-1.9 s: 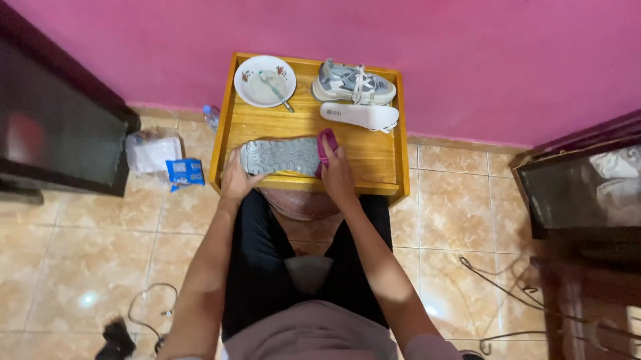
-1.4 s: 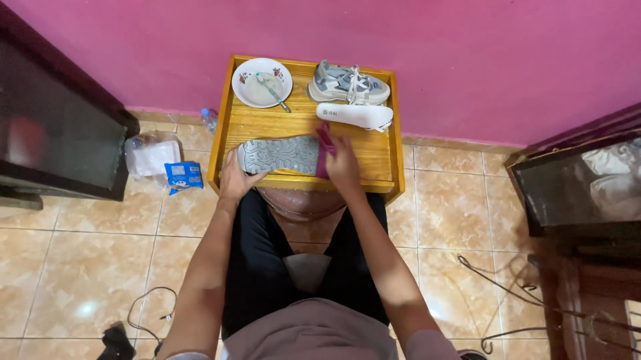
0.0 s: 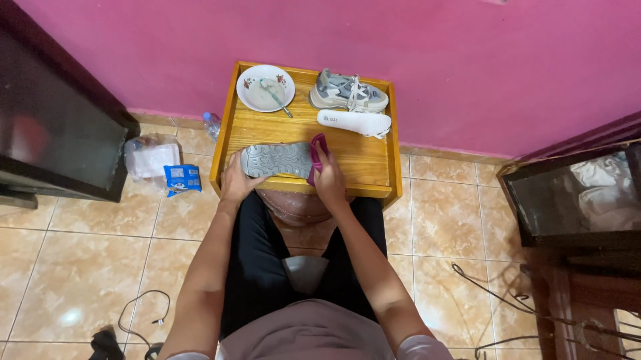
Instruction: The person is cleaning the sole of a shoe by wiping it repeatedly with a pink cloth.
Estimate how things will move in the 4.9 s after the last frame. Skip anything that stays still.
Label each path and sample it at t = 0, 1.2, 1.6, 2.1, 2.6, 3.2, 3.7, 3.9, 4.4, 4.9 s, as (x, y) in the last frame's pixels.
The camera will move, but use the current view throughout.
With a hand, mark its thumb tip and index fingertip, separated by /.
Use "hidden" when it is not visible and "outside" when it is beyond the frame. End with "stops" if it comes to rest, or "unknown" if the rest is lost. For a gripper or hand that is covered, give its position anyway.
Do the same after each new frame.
pink cloth: (317, 155) (322, 156) (312, 164) (309, 170) (310, 169) (324, 168) (323, 173) (322, 175) (323, 179) (321, 191)
right hand: (317, 165)/(317, 140) (315, 175)/(323, 148) (309, 182)/(311, 156) (308, 190)/(306, 163) (309, 183)/(310, 160) (322, 176)/(323, 157) (325, 189)/(322, 164) (324, 189)/(321, 167) (326, 173)/(325, 162) (327, 180)/(321, 177)

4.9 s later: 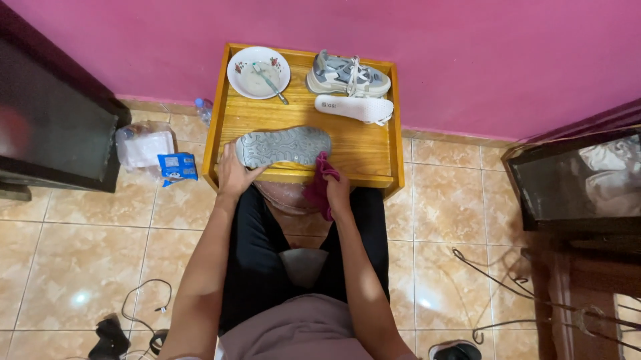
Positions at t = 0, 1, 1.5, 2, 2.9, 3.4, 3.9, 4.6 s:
pink cloth: (320, 183) (331, 174) (334, 165) (333, 170) (317, 169) (315, 151) (317, 157) (307, 155)
right hand: (326, 172)/(320, 168) (336, 158)/(337, 153) (343, 151)/(341, 146) (338, 165)/(332, 167) (315, 156)/(317, 150) (316, 160)/(316, 143) (318, 154)/(319, 140) (310, 150)/(309, 138)

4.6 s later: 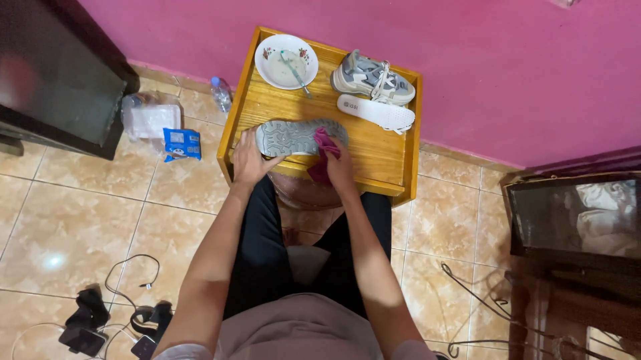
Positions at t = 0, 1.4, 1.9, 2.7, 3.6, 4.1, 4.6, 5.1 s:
pink cloth: (324, 153) (321, 149) (328, 167) (329, 174) (319, 169) (313, 175) (311, 180) (318, 179)
right hand: (328, 148)/(328, 136) (327, 157)/(317, 135) (333, 160)/(329, 147) (335, 173)/(334, 154) (320, 164)/(323, 148) (314, 177)/(316, 155) (317, 176)/(316, 162) (326, 176)/(323, 163)

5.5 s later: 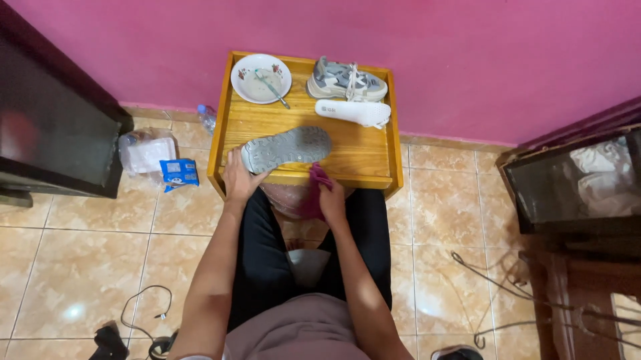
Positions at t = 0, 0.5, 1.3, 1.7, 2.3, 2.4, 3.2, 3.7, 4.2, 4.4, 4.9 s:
pink cloth: (316, 187) (318, 179) (293, 171) (293, 181) (291, 179) (293, 181) (298, 179) (308, 172) (301, 160) (299, 163) (298, 166)
right hand: (322, 181)/(317, 172) (325, 174)/(316, 163) (296, 174)/(298, 155) (300, 194)/(294, 170) (296, 185)/(290, 160) (297, 182)/(291, 165) (303, 173)/(296, 162) (298, 160)/(308, 157) (298, 162)/(301, 154) (297, 164)/(301, 161) (295, 168)/(301, 165)

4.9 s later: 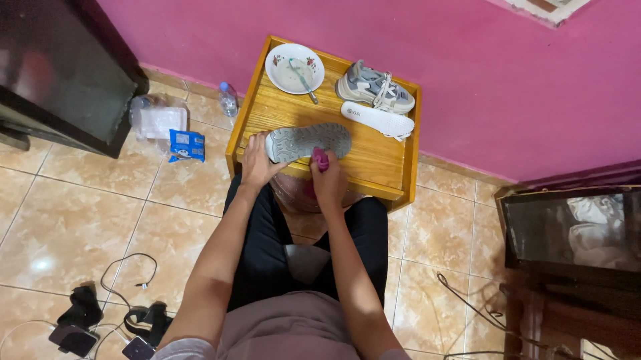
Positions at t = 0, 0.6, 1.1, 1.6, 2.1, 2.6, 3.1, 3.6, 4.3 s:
pink cloth: (319, 161) (317, 174) (315, 159) (307, 160) (309, 167) (311, 163) (327, 171) (325, 174) (323, 160)
right hand: (315, 162)/(321, 160) (312, 172)/(319, 171) (310, 160)/(315, 157) (302, 161)/(306, 152) (304, 172)/(309, 165) (306, 167)/(310, 158) (325, 170)/(329, 168) (323, 171)/(328, 163) (320, 163)/(322, 150)

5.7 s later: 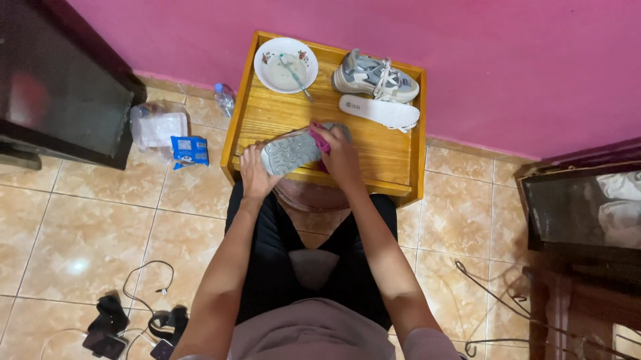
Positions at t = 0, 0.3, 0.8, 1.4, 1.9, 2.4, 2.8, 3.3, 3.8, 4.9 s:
pink cloth: (322, 143) (325, 149) (330, 151) (327, 150) (340, 147) (336, 154) (337, 149) (337, 144) (323, 140) (309, 171)
right hand: (321, 148)/(312, 127) (325, 151)/(316, 132) (334, 144)/(335, 132) (333, 141)/(330, 132) (343, 137)/(342, 129) (338, 146)/(342, 135) (336, 149)/(337, 132) (335, 138)/(336, 127) (322, 140)/(326, 124) (309, 163)/(309, 148)

